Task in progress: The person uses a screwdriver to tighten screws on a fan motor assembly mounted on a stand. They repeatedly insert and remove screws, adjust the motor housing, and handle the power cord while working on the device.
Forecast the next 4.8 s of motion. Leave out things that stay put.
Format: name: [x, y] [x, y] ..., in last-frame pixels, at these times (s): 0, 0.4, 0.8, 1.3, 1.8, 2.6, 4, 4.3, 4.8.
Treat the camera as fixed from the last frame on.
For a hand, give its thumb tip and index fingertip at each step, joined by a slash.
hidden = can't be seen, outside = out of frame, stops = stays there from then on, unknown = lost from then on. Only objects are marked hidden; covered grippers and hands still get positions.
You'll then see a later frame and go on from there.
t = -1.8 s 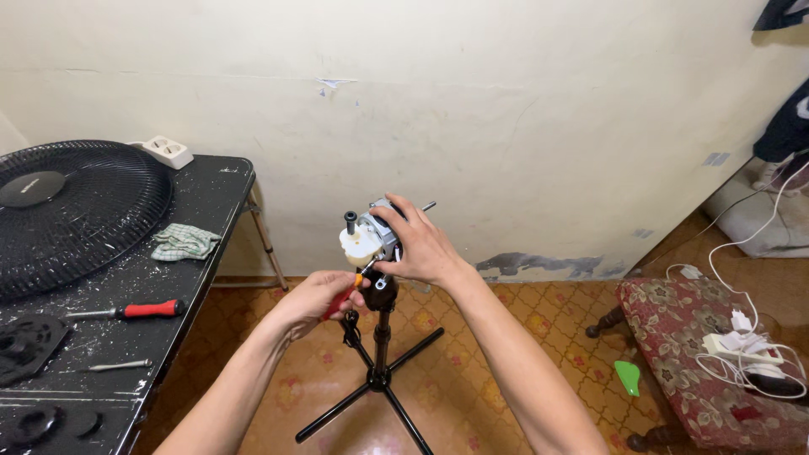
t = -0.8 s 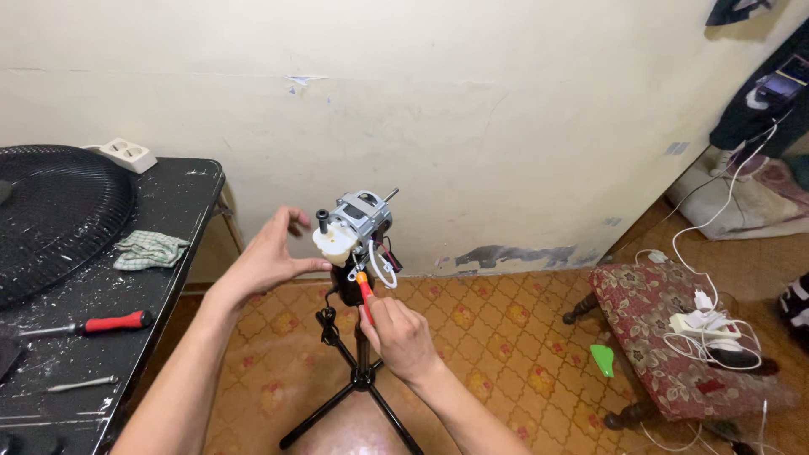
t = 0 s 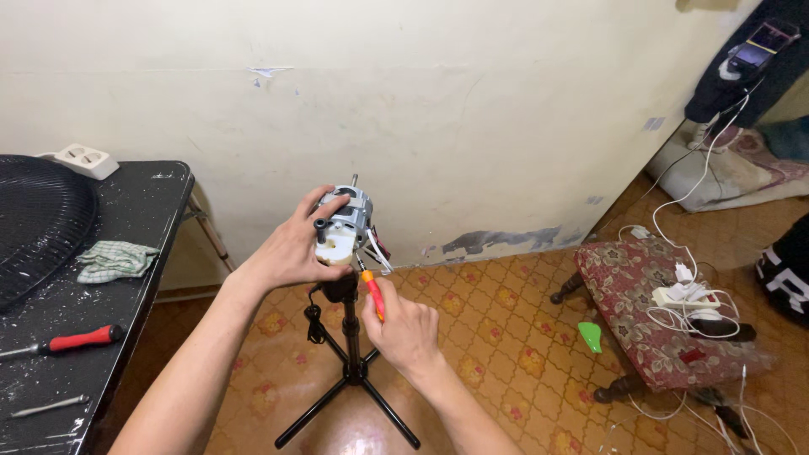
red and yellow screwdriver: [373, 289] [360, 291] [353, 298] [342, 301] [342, 301] [334, 295] [321, 298] stops
left hand: [344, 273]/[344, 198] [345, 275]/[339, 198] [338, 279]/[336, 202] [339, 274]/[335, 201] [337, 275]/[331, 200] [313, 277]/[322, 282] [329, 275]/[339, 291] [323, 271]/[338, 287] [328, 271]/[345, 287]
right hand: [369, 296]/[375, 284] [353, 299]/[365, 293] [349, 301]/[353, 296] [339, 300]/[337, 306] [343, 296]/[335, 299] [344, 288]/[324, 285] [330, 302]/[313, 303] [322, 305]/[308, 304] [330, 296]/[318, 300]

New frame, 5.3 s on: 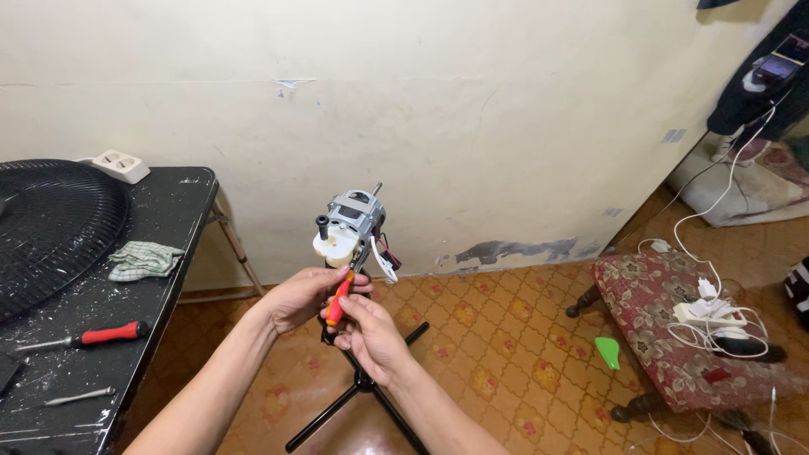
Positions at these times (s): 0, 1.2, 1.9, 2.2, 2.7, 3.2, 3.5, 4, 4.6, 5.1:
red and yellow screwdriver: [340, 296] [343, 297] [340, 286] [342, 289] [367, 294] [402, 270] [391, 266] [390, 266] [392, 284] [375, 315]
left hand: [342, 268]/[360, 282] [347, 271]/[359, 286] [342, 255]/[356, 276] [347, 265]/[360, 278] [341, 273]/[338, 183] [366, 278]/[374, 200] [360, 278]/[363, 198] [364, 279]/[372, 200] [350, 277]/[356, 200] [334, 279]/[289, 215]
right hand: [346, 298]/[335, 303] [355, 296]/[338, 299] [338, 300]/[340, 301] [340, 300]/[342, 298] [364, 293]/[366, 292] [392, 279]/[396, 263] [388, 264]/[388, 261] [383, 270]/[385, 258] [385, 281]/[387, 274] [372, 291]/[365, 288]

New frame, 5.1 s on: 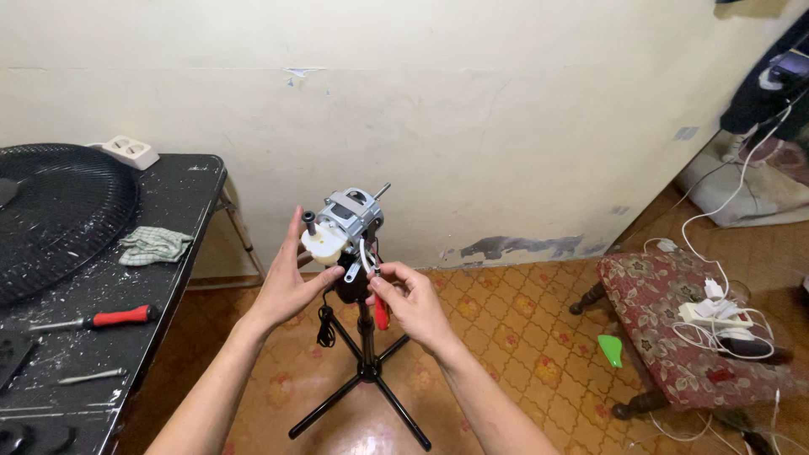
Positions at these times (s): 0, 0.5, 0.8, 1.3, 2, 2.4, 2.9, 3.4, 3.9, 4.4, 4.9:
red and yellow screwdriver: [380, 306] [284, 318] [182, 314] [66, 351] [91, 359] [80, 370] stops
fan motor on black stand: [344, 226] [341, 226] [341, 226] [325, 236] [332, 229] [343, 231] [347, 227] [357, 231] [361, 223] [372, 215] [360, 224]
left hand: [340, 270]/[297, 205] [291, 314]/[276, 280] [203, 316]/[151, 273] [66, 348]/[14, 345] [89, 356]/[42, 367] [63, 338]/[19, 330] [294, 286]/[280, 265] [367, 278]/[368, 261] [357, 278]/[325, 229] [388, 263]/[349, 256] [392, 273]/[327, 220]
right hand: [377, 283]/[371, 280] [281, 295]/[286, 290] [253, 290]/[248, 268] [303, 230]/[304, 195] [328, 228]/[320, 201] [342, 232]/[329, 208] [351, 232]/[349, 191] [363, 231]/[356, 195] [368, 224]/[364, 182] [383, 212]/[379, 172] [373, 224]/[369, 182]

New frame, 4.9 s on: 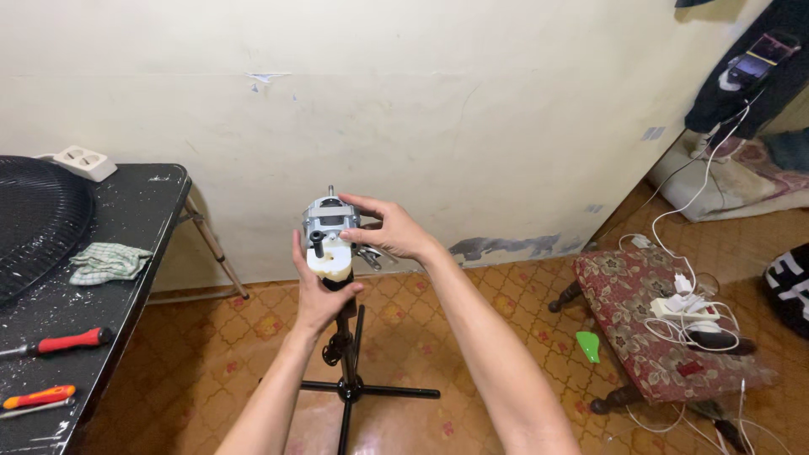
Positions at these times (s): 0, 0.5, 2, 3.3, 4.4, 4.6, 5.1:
fan motor on black stand: [331, 236] [334, 239] [338, 243] [336, 233] [333, 251] stops
left hand: [364, 285]/[296, 233] [355, 275]/[310, 222] [339, 291]/[306, 241] [346, 279]/[315, 232] [316, 290]/[322, 273] [327, 297]/[331, 275] [320, 285]/[338, 268]
right hand: [343, 237]/[338, 194] [392, 275]/[388, 270] [365, 286]/[357, 274] [366, 281]/[371, 274] [360, 311]/[356, 301] [357, 311]/[350, 307] [357, 322]/[349, 306]

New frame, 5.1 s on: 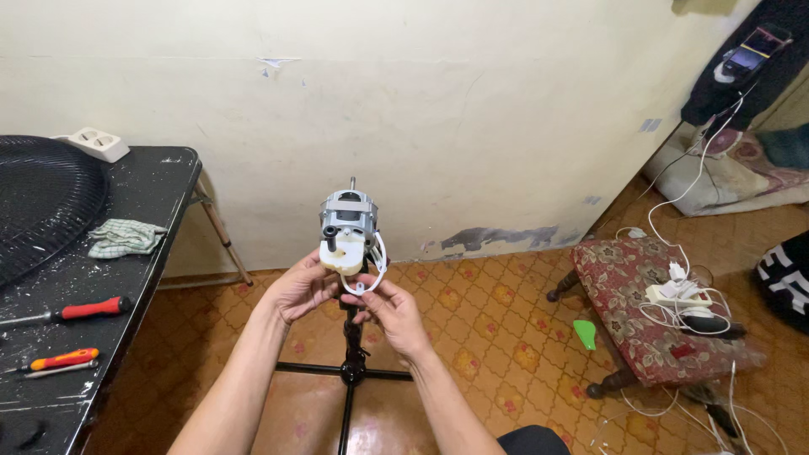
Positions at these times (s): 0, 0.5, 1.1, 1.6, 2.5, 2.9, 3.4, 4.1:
small silver screw: hidden hidden hidden hidden hidden outside [127, 329] [346, 264]
left hand: [330, 259]/[347, 245] [345, 262]/[350, 245] [321, 267]/[317, 252] [228, 283]/[227, 280] outside outside [117, 333]/[127, 327] [270, 232]/[333, 212]
right hand: [367, 294]/[358, 279] [390, 241]/[399, 228] [380, 283]/[393, 255] [322, 292]/[317, 280] [84, 367]/[53, 359] [110, 360]/[80, 350] [134, 336]/[112, 313] [349, 275]/[348, 257]

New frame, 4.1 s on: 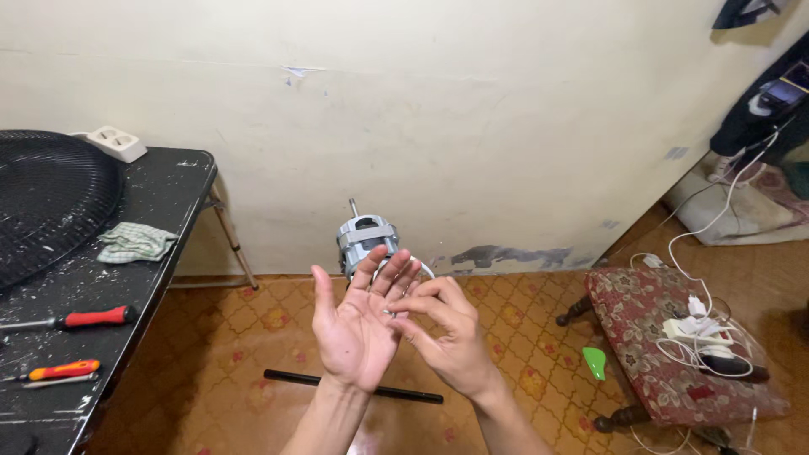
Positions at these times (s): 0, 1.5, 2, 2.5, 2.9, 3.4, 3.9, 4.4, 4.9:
fan motor on black stand: [368, 245] [368, 245] [368, 245] [368, 245] [368, 245] [396, 266] [398, 253] [388, 269] [382, 271]
small silver screw: [392, 313] [461, 310] [444, 313] [442, 323] [422, 334] [396, 331] [419, 326] hidden hidden
left hand: [315, 273]/[381, 255] [417, 294]/[443, 270] [406, 331]/[410, 323] [404, 324]/[408, 310] [341, 307]/[368, 307] [361, 285]/[373, 287] [377, 275]/[377, 273] [380, 318]/[370, 302] [391, 338]/[380, 331]
right hand: [394, 324]/[395, 306] [466, 319]/[465, 307] [446, 321]/[447, 313] [445, 327]/[442, 317] [427, 340]/[424, 329] [401, 332]/[398, 326] [423, 333]/[427, 324] [411, 327]/[408, 330] [410, 324]/[412, 336]

